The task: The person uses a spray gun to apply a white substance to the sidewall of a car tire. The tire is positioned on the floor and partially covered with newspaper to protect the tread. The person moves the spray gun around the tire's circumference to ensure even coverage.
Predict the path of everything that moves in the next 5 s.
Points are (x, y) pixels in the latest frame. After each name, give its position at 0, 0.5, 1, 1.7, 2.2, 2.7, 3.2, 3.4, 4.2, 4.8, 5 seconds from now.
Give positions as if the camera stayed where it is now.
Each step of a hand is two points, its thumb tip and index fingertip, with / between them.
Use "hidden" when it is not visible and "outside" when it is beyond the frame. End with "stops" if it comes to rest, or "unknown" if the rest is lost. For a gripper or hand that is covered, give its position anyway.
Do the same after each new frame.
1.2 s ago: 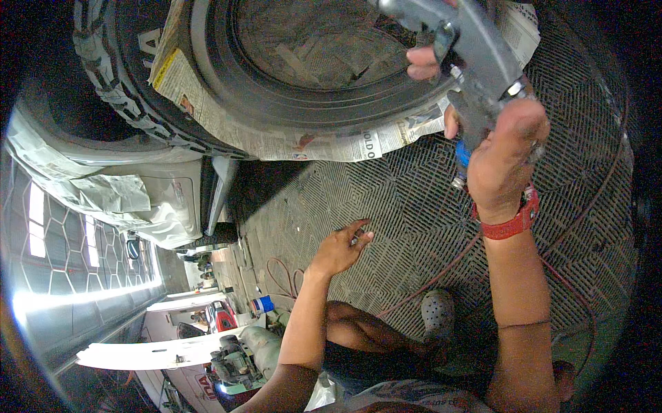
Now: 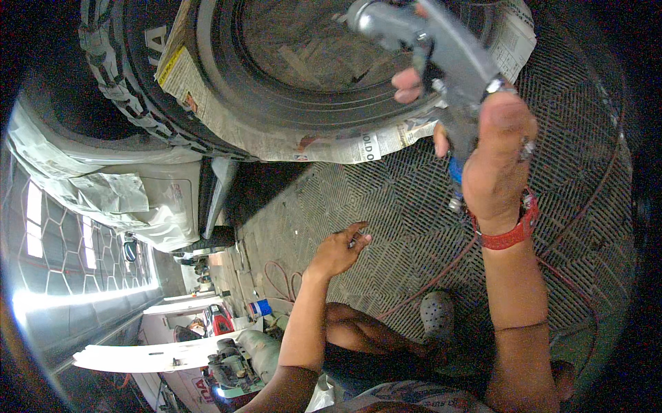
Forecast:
silver spray gun with metal cup: (452, 67) (514, 52) (391, 88) (365, 110) (384, 99) (371, 140) (383, 102) (379, 99) (357, 118) (359, 133) (363, 111)
right hand: (508, 96)/(420, 75) (559, 60)/(475, 40) (422, 119)/(381, 63) (378, 127)/(355, 93) (424, 139)/(371, 71) (396, 165)/(366, 117) (438, 144)/(366, 79) (432, 135)/(364, 70) (384, 133)/(351, 99) (373, 148)/(355, 115) (399, 142)/(352, 85)

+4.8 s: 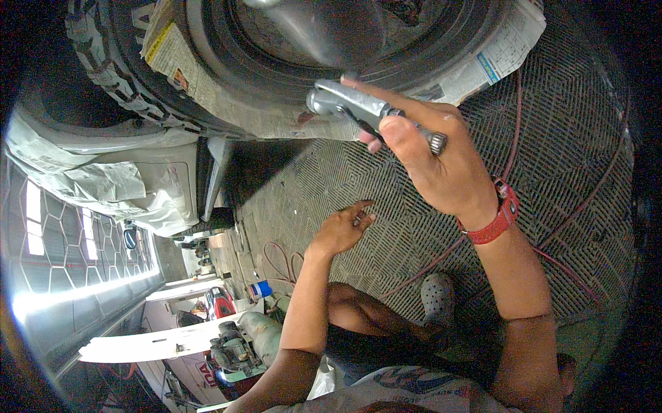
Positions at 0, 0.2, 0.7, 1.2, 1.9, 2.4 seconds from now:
silver spray gun with metal cup: (362, 106) (369, 81) (352, 140) (382, 48) (536, 47) (546, 34)
left hand: (375, 217)/(369, 204) (375, 217)/(369, 203) (375, 217)/(367, 203) (374, 217)/(369, 203) (379, 221)/(375, 200) (415, 195)/(422, 169)
right hand: (379, 123)/(357, 89) (412, 114)/(355, 54) (365, 169)/(350, 123) (448, 115)/(372, 26) (610, 155)/(514, 11) (608, 101)/outside

